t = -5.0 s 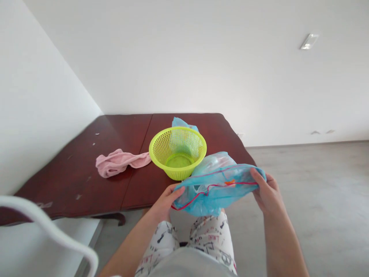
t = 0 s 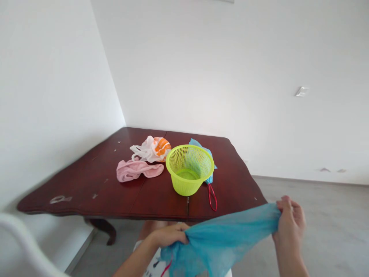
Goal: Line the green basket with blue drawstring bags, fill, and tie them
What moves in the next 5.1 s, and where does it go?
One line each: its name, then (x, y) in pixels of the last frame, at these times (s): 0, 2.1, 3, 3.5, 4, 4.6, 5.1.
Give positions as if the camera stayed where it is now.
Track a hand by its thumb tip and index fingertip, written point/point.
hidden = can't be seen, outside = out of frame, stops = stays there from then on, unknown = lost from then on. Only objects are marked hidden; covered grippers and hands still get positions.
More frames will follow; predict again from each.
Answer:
blue drawstring bag: (222, 242) (228, 188) (224, 179) (225, 173) stops
blue drawstring bag: (202, 157) (202, 157) (202, 157) (212, 156) (229, 154) (219, 250) (197, 264)
left hand: (187, 248)/(189, 247) (210, 265)/(212, 243) unknown
right hand: (287, 194)/(289, 202) (224, 157)/(241, 154) (219, 167)/(223, 161) unknown

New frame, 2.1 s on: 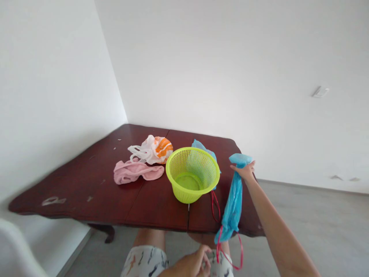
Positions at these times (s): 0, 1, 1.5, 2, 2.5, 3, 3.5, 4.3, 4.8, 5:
blue drawstring bag: (234, 200) (230, 189) (233, 186) stops
blue drawstring bag: (205, 158) (205, 158) (216, 160) (238, 164) outside outside outside (195, 260) (196, 258) (195, 255)
right hand: (229, 162)/(248, 159) (223, 172)/(228, 165) unknown

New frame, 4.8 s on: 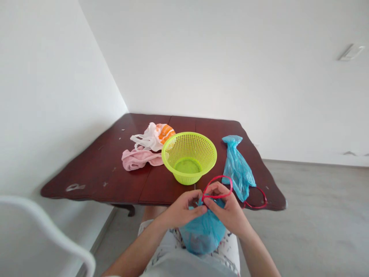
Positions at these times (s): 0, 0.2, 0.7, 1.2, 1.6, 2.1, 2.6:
blue drawstring bag: (202, 229) (201, 227) (202, 222) (198, 220) (192, 222) (200, 218) (192, 231)
left hand: (205, 210)/(201, 207) (198, 195)/(194, 201) (201, 206)/(187, 202) (192, 193)/(190, 191) (191, 207)/(187, 202) (159, 204)/(164, 205) (125, 233)/(139, 215)
right hand: (204, 198)/(206, 197) (202, 202)/(203, 198) (221, 206)/(214, 195) (208, 192)/(207, 187) (224, 199)/(218, 195) (248, 193)/(245, 190) (257, 203)/(255, 205)

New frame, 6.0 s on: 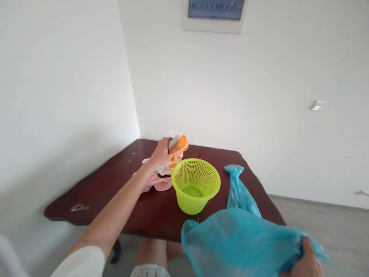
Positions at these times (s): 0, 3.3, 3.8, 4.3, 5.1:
blue drawstring bag: hidden outside outside outside (239, 259)
white and orange plastic bundle: (178, 145) (201, 170) stops
left hand: (176, 152)/(173, 141) outside outside outside outside

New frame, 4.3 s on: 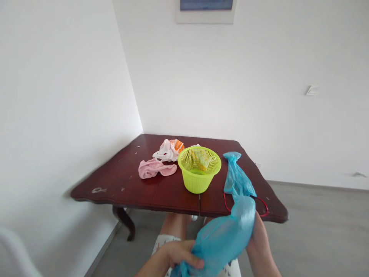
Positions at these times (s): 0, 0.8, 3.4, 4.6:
blue drawstring bag: (222, 239) (232, 218) hidden (240, 186)
left hand: (198, 267)/(205, 265) (211, 257)/(212, 253) (176, 224)/(176, 228) (177, 225)/(177, 229)

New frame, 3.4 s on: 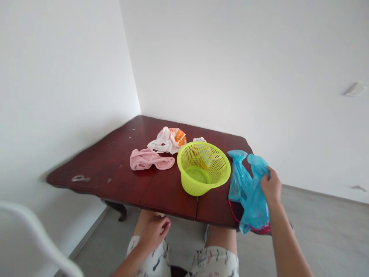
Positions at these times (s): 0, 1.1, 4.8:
blue drawstring bag: hidden (242, 191) (207, 229)
left hand: (168, 224)/(167, 227) (168, 224)/(168, 228) (186, 237)/(190, 247)

